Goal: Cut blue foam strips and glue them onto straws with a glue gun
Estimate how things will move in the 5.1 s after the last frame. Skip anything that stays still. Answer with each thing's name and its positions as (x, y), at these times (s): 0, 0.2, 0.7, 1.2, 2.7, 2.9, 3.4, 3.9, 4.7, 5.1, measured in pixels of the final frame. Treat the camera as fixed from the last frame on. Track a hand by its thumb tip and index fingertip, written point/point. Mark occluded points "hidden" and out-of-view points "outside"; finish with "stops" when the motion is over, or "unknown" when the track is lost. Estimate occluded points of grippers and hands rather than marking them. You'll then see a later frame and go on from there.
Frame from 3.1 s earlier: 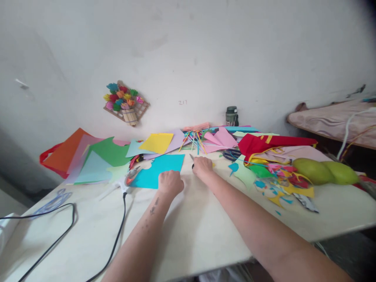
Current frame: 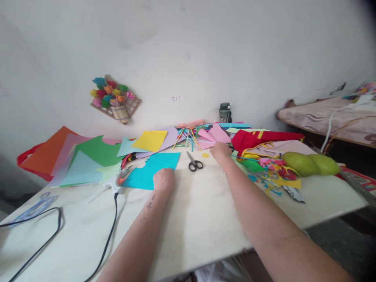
blue foam sheet: (152, 170) (152, 170) (152, 170) (152, 170) (168, 163) stops
left hand: (172, 173)/(170, 176) (171, 173)/(170, 177) (169, 174)/(170, 177) (172, 173)/(171, 176) (169, 177)/(168, 174) (169, 176)/(169, 173) (170, 176)/(169, 176) (172, 175)/(169, 177) (173, 173)/(169, 171) (173, 174)/(169, 166)
right hand: (209, 151)/(212, 152) (206, 151)/(208, 150) (197, 165)/(194, 160) (197, 160)/(196, 157) (183, 169)/(183, 170) (182, 170)/(181, 170) (182, 172)/(182, 171) (179, 173)/(181, 172) stops

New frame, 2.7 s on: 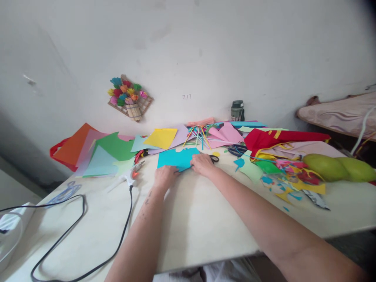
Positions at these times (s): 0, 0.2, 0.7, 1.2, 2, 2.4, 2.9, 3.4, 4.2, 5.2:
left hand: (179, 173)/(179, 170) (179, 172)/(179, 170) (181, 172)/(179, 172) (182, 172)/(180, 173) (183, 170)/(180, 167) (183, 170)/(180, 163) (181, 170)/(179, 162) (181, 170)/(179, 162) (186, 169)/(185, 162) (185, 168)/(184, 161)
right hand: (193, 166)/(193, 167) (193, 167)/(191, 167) (193, 169)/(192, 168) (189, 170)/(192, 169) (189, 169)/(192, 170) (188, 170)/(192, 170) (184, 170)/(188, 171) (189, 170)/(192, 169) (194, 169)/(197, 169) (200, 166)/(203, 167)

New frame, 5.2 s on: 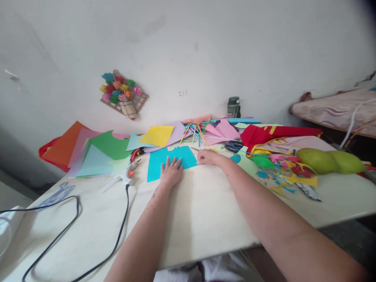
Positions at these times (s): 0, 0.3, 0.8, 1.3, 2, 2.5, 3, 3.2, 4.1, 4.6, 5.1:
right hand: (197, 163)/(201, 164) (197, 163)/(197, 162) (196, 165)/(196, 164) (197, 165)/(198, 164) (196, 163)/(199, 165) (196, 167)/(198, 167) (194, 166)/(195, 164) (193, 166)/(191, 154) (172, 161)/(173, 153) (182, 169)/(176, 160) (179, 168)/(180, 168)

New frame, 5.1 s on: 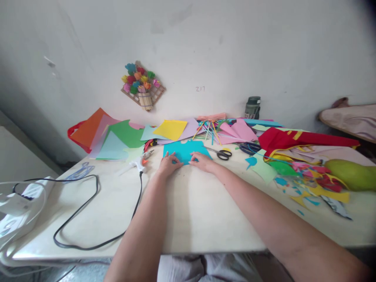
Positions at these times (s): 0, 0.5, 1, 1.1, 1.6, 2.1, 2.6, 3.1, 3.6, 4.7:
left hand: (183, 164)/(180, 164) (183, 164)/(180, 166) (180, 163)/(177, 159) (182, 162)/(179, 155) (185, 161)/(180, 153) (177, 165)/(173, 157) (175, 165)/(172, 166) (166, 162)/(164, 163) (167, 166)/(165, 167) (161, 166)/(163, 159)
right hand: (190, 162)/(191, 163) (190, 162)/(192, 163) (192, 161)/(190, 154) (192, 161)/(190, 153) (192, 161)/(189, 154) (193, 161)/(189, 154) (180, 164)/(176, 160) (176, 163)/(176, 156) unknown

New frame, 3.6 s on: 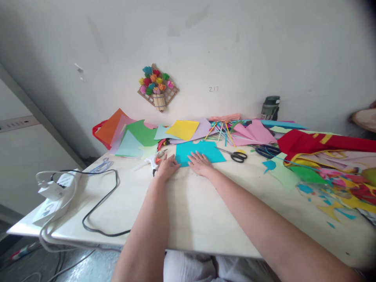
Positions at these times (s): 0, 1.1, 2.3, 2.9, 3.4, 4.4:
left hand: (180, 165)/(178, 166) (174, 164)/(176, 157) unknown

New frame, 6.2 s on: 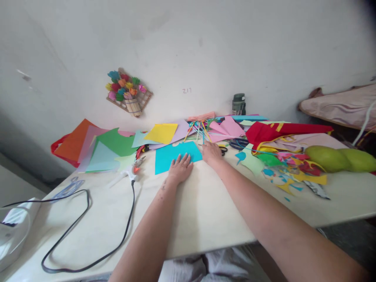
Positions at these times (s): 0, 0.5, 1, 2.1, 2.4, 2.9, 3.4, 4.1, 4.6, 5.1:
left hand: (193, 164)/(191, 156) (190, 164)/(191, 157) (190, 164)/(190, 157) (185, 163)/(184, 163) stops
right hand: (202, 150)/(203, 147) (201, 158)/(198, 158) (199, 159)/(199, 160) (201, 157)/(200, 158) (194, 161)/(193, 160) (189, 161)/(189, 161) stops

